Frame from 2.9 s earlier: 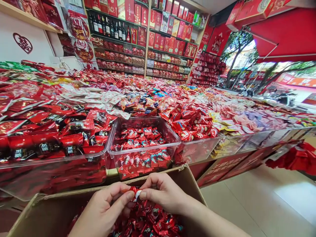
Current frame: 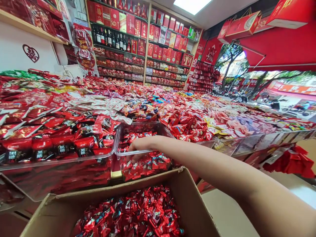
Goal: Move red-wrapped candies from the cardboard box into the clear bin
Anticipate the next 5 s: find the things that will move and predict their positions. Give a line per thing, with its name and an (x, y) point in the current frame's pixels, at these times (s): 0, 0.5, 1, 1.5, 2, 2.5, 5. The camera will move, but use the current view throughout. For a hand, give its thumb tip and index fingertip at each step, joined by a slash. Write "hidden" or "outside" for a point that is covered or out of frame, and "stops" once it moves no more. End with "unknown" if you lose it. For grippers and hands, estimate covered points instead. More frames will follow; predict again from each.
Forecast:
small red-wrapped candy: hidden hidden hidden (145, 203) (147, 191) (140, 190) hidden
right hand: (135, 167)/(131, 164) (132, 142)/(129, 143) outside (146, 217)/(149, 210) (147, 202)/(151, 195) (150, 203)/(149, 208) unknown

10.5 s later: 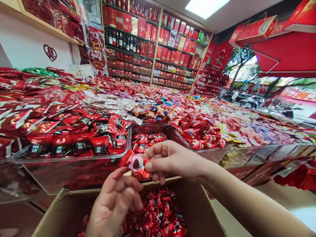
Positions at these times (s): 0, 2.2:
red and white candy packet: (139, 165) outside
left hand: (133, 185)/(130, 169) outside
right hand: (144, 170)/(143, 168) outside

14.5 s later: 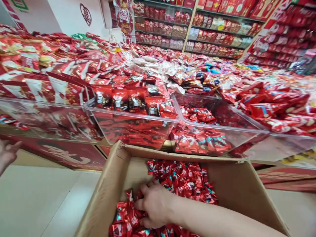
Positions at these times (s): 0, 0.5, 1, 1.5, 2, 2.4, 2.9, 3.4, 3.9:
right hand: (140, 228)/(140, 207) (196, 236)/(179, 223) (216, 217)/(197, 209) (217, 219)/(208, 214) (213, 211)/(210, 209) (209, 212)/(205, 210) (204, 225)/(189, 183) (185, 235)/(174, 204) outside/(171, 217)

